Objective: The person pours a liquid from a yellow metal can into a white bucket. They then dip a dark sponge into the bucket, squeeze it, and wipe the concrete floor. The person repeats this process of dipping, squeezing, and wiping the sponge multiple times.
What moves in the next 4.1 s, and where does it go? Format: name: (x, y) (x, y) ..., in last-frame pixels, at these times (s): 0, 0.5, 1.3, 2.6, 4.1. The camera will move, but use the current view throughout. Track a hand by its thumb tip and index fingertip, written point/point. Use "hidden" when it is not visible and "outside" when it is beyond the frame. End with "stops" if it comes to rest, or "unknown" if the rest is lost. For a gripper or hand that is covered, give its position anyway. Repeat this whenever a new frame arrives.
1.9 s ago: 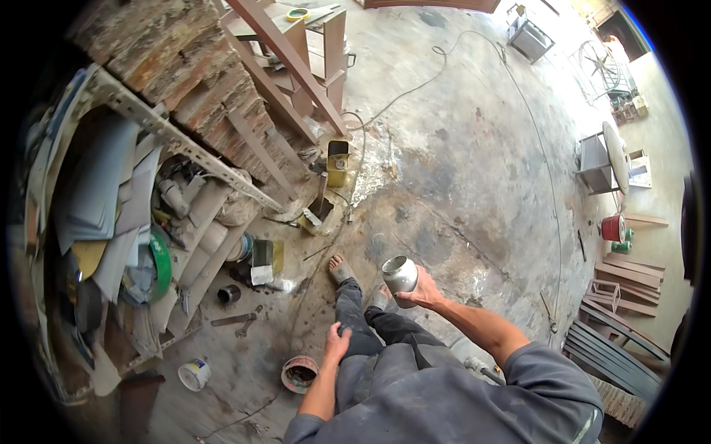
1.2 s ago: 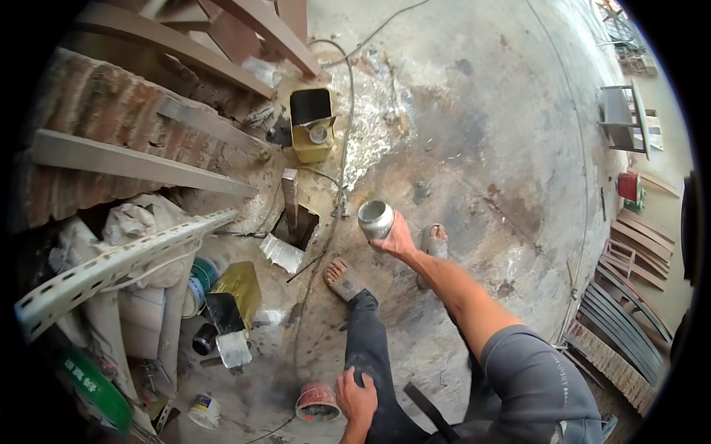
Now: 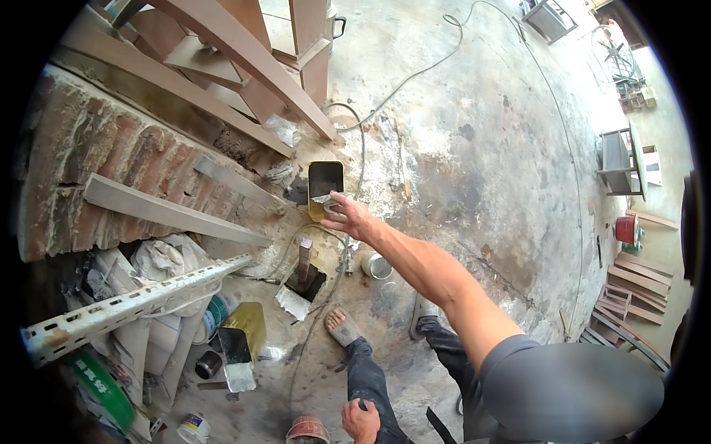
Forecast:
yellow metal can with cut-open top flap: (325, 190) (350, 213) (395, 335) (384, 319) (391, 322)
left hand: (368, 403)/(359, 402) (368, 400)/(360, 399) (367, 349)/(375, 343) (369, 360)/(380, 361) (379, 364)/(390, 365)
right hand: (330, 195)/(331, 198) (372, 238)/(370, 237) (451, 344)/(442, 349) (419, 263)/(412, 274) (416, 257)/(409, 268)

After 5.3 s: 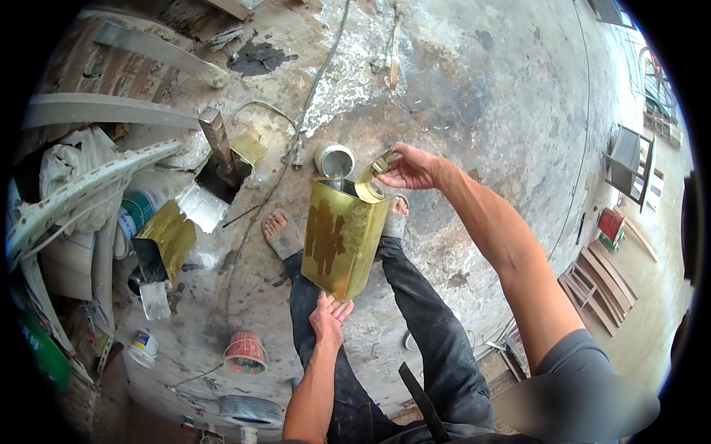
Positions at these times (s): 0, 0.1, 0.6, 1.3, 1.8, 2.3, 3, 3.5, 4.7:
yellow metal can with cut-open top flap: (342, 236) (343, 236) (341, 238) (343, 238) (315, 271) (265, 298) (297, 259) (297, 271) (297, 271)
left hand: (321, 293)/(338, 293) (320, 295)/(337, 294) (316, 304)/(331, 303) (318, 294)/(336, 294) (299, 276)/(309, 268) (299, 322)/(297, 314) (299, 364)/(294, 355) (301, 395)/(286, 387) (367, 409)/(379, 402)
right hand: (388, 152)/(375, 165) (389, 151)/(376, 164) (391, 146)/(377, 163) (400, 152)/(384, 174) (382, 337)/(370, 325) (330, 321)/(328, 310) (345, 267)/(337, 261) (372, 346)/(374, 340) (355, 369)/(375, 363)

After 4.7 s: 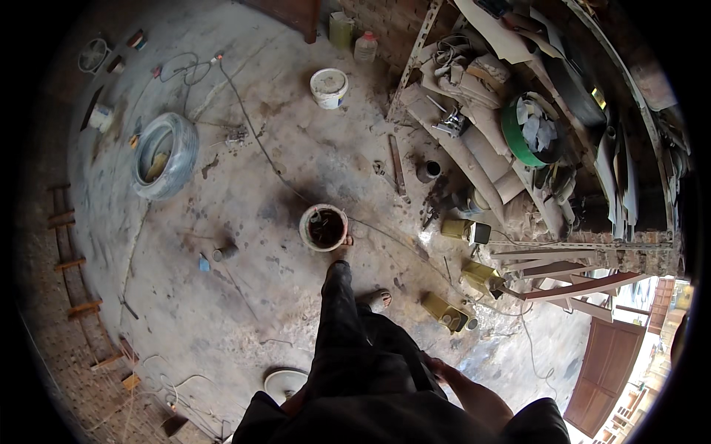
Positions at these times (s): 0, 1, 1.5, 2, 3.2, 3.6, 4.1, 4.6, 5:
white plastic bucket: (329, 90) (329, 90) (329, 90) (329, 90) (333, 95) (337, 101) (364, 148) (410, 250) (415, 312)
round white bucket lid: (328, 82) (328, 82) (328, 82) (332, 88) (369, 134) stops
left hand: (305, 365)/(304, 373) (285, 255)/(287, 267) (303, 177)/(303, 188) (305, 177)/(306, 188) (305, 175)/(307, 185) (296, 182)/(297, 192) (269, 212)/(270, 221) (263, 246)/(260, 252) (330, 241)/(329, 235)
right hand: (421, 355)/(411, 365) (413, 245)/(413, 250) (344, 112)/(347, 116) (339, 105)/(341, 111) (338, 104)/(339, 111) (344, 115)/(344, 118) (364, 174)/(366, 173) (401, 279)/(400, 276) (402, 336)/(400, 335)

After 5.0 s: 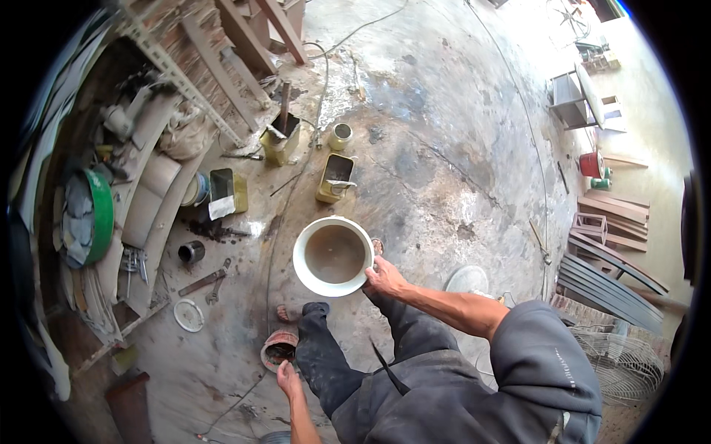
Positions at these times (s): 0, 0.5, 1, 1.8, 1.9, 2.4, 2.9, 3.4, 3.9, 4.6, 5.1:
white plastic bucket: (333, 256) (400, 215) (396, 192) (397, 176) (397, 176) (397, 177) (392, 176) (386, 171) stops
left hand: (289, 364)/(286, 361) (340, 238)/(308, 220) (341, 205)/(310, 184) (336, 200)/(312, 169) (333, 198)/(314, 165) (313, 196)/(319, 163) (321, 193)/(322, 157) (321, 195)/(323, 159) (322, 194)/(326, 164) stops
right hand: (365, 270)/(366, 265) (428, 232)/(426, 228) (424, 204)/(420, 201) (420, 188)/(416, 188) (420, 188)/(416, 187) (422, 186)/(419, 183) (418, 180)/(416, 182) (412, 173)/(413, 176) (410, 171)/(414, 173) (407, 168)/(412, 170) (404, 166)/(411, 167)

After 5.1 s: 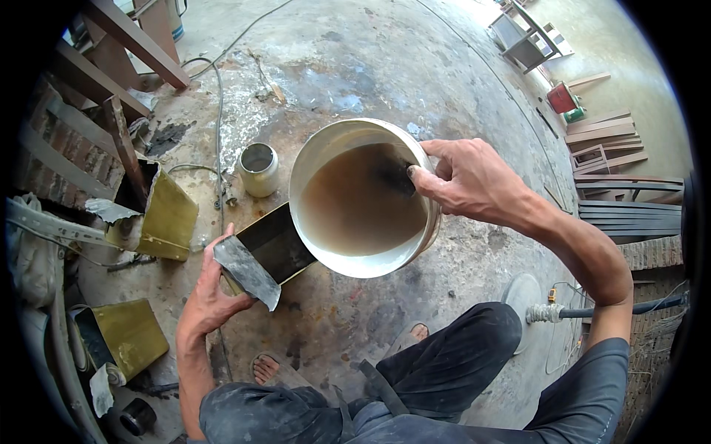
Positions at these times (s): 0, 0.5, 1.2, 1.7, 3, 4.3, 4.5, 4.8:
right hand: (418, 171)/(427, 170) (412, 172)/(423, 170) (406, 171)/(422, 169) (406, 173)/(422, 170) (399, 177)/(422, 168) (391, 179)/(418, 167) stops

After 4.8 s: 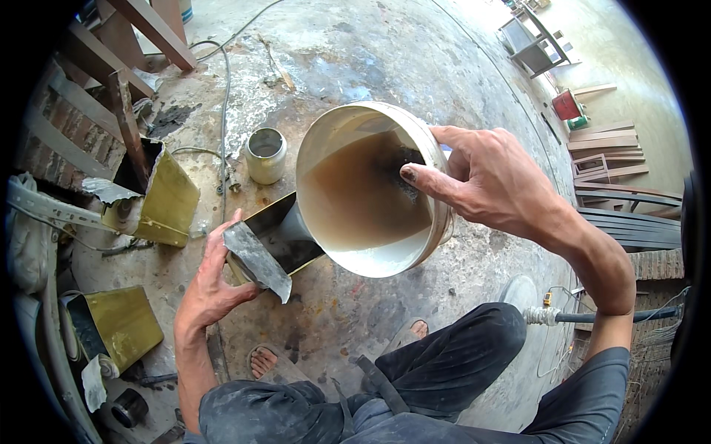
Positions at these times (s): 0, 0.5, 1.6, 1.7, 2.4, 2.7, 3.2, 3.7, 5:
right hand: (413, 173)/(443, 163) (411, 174)/(443, 166) (405, 177)/(433, 160) (405, 177)/(433, 160) (401, 181)/(437, 166) (399, 182)/(434, 161) (400, 182)/(421, 146) (395, 182)/(435, 163) (393, 186)/(411, 135)

